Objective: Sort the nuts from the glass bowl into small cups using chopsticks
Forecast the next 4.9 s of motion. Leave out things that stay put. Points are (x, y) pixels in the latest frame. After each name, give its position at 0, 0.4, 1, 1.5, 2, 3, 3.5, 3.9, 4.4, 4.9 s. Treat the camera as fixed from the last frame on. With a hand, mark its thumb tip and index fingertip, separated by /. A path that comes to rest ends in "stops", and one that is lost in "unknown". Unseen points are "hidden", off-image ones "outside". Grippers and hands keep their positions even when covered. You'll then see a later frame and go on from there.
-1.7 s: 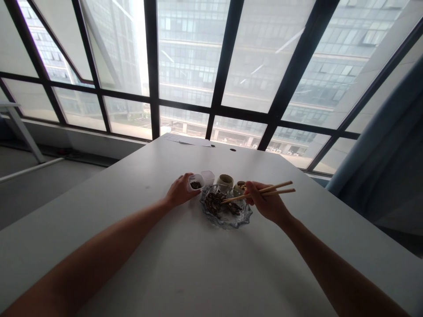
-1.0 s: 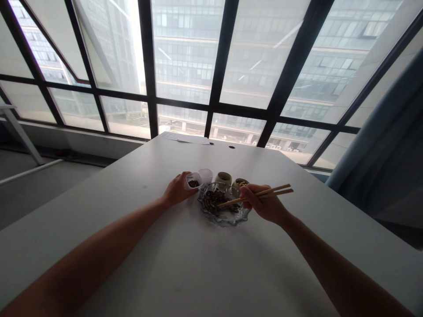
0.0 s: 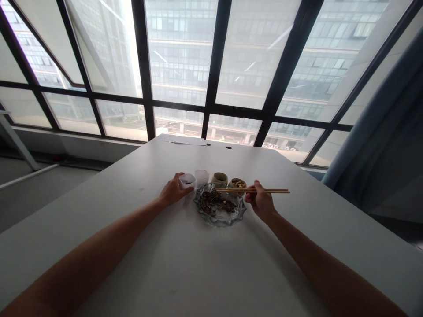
pair of wooden chopsticks: (252, 190) (250, 197) (256, 200) (232, 185) (243, 184) (243, 191) (245, 191) (242, 192) (249, 190) (255, 187)
right hand: (254, 177)/(250, 188) (253, 183)/(248, 195) (256, 187)/(246, 198) (224, 174)/(219, 185) (231, 172)/(230, 187) (229, 185)/(231, 194) (233, 181)/(238, 198) (232, 179)/(233, 195) (237, 180)/(243, 197) (240, 182)/(247, 194)

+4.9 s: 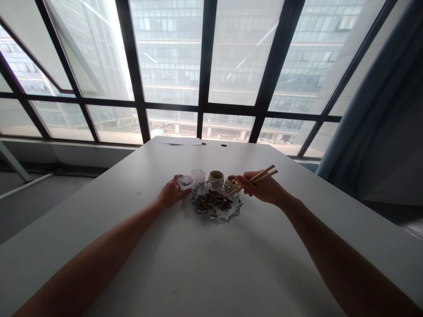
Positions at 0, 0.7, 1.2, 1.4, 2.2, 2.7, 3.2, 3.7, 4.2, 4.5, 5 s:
pair of wooden chopsticks: (250, 182) (247, 184) (249, 197) (252, 198) (218, 176) (237, 188) (235, 189) (237, 187) (241, 185) (237, 187) (244, 179)
right hand: (235, 179)/(243, 190) (247, 170)/(242, 183) (251, 184)/(245, 195) (251, 186)/(244, 197) (209, 168)/(210, 180) (225, 178)/(227, 192) (225, 180)/(226, 194) (229, 176)/(228, 190) (233, 173)/(231, 188) (227, 177)/(227, 189) (243, 166)/(238, 179)

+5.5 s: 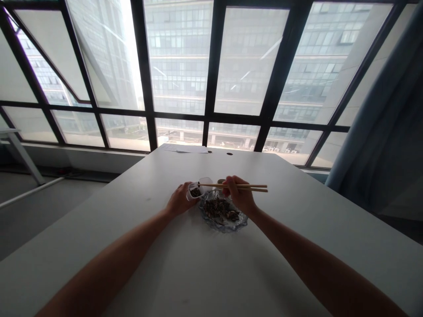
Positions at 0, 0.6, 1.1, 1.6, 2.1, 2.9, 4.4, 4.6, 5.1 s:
pair of wooden chopsticks: (233, 187) (242, 194) (252, 194) (251, 194) (253, 197) (257, 188) (271, 183) (271, 183) (266, 191)
left hand: (197, 199)/(193, 185) (197, 199)/(193, 185) (196, 198)/(192, 185) (196, 198)/(192, 184) (196, 199)/(192, 185) (195, 195)/(187, 182) (212, 185)/(204, 172) (221, 185)/(213, 173) (229, 188)/(228, 171)
right hand: (227, 177)/(224, 187) (233, 185)/(233, 197) (241, 186)/(243, 198) (238, 188)/(240, 199) (238, 192)/(246, 205) (252, 175)/(249, 189) (270, 169)/(260, 182) (271, 170)/(261, 182) (259, 180)/(254, 189)

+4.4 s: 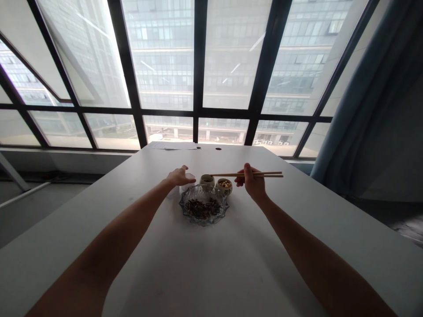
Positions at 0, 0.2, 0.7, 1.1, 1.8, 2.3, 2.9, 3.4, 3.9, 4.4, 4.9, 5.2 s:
pair of wooden chopsticks: (248, 174) (248, 174) (244, 182) (237, 182) (241, 181) (236, 185) (246, 175) (236, 180) (236, 188) (240, 192) (221, 189) (217, 191)
left hand: (196, 180)/(189, 168) (206, 180)/(199, 168) (213, 183)/(213, 165) unknown
right hand: (245, 162)/(239, 174) (246, 162)/(240, 174) (237, 172)/(234, 181) (228, 175)/(230, 185) (233, 170)/(234, 186) (222, 182)/(231, 192) (237, 163)/(234, 175) (226, 172)/(227, 181) (226, 177)/(227, 189) (225, 180)/(231, 197) (205, 186)/(214, 195) (202, 189)/(212, 197)

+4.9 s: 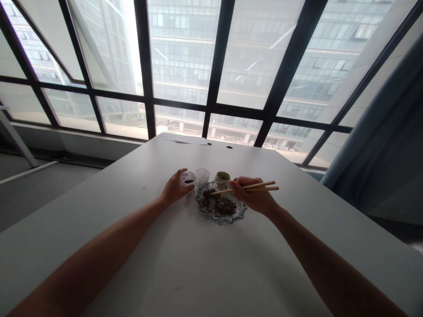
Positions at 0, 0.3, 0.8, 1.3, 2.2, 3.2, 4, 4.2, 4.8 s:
pair of wooden chopsticks: (244, 189) (240, 191) (252, 186) (219, 177) (244, 188) (243, 200) (241, 195) stops
right hand: (228, 184)/(235, 195) (225, 187)/(232, 196) (247, 174)/(246, 185) (204, 171)/(212, 181) (233, 182)/(238, 192) (228, 194)/(236, 204) (228, 188)/(235, 200) stops

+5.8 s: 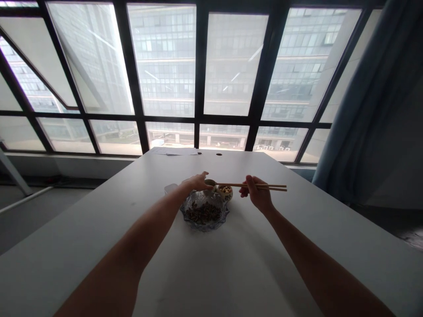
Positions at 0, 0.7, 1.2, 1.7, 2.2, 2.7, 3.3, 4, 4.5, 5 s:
pair of wooden chopsticks: (251, 186) (240, 195) (250, 190) (236, 197) (239, 196) (234, 197) (235, 197) (236, 196) (231, 197) (229, 200)
left hand: (213, 190)/(209, 175) (214, 187)/(214, 170) (214, 188)/(211, 173) (210, 187)/(205, 176) (179, 193)/(170, 181) (181, 195)/(170, 182) (181, 196)/(172, 182) stops
right hand: (247, 175)/(244, 185) (231, 190)/(232, 194) (239, 178)/(238, 192) (223, 189)/(229, 202) (225, 189)/(231, 203) (223, 188)/(226, 200) (224, 187)/(227, 198) (224, 187)/(227, 198) (220, 192)/(224, 201) (217, 196)/(223, 207)

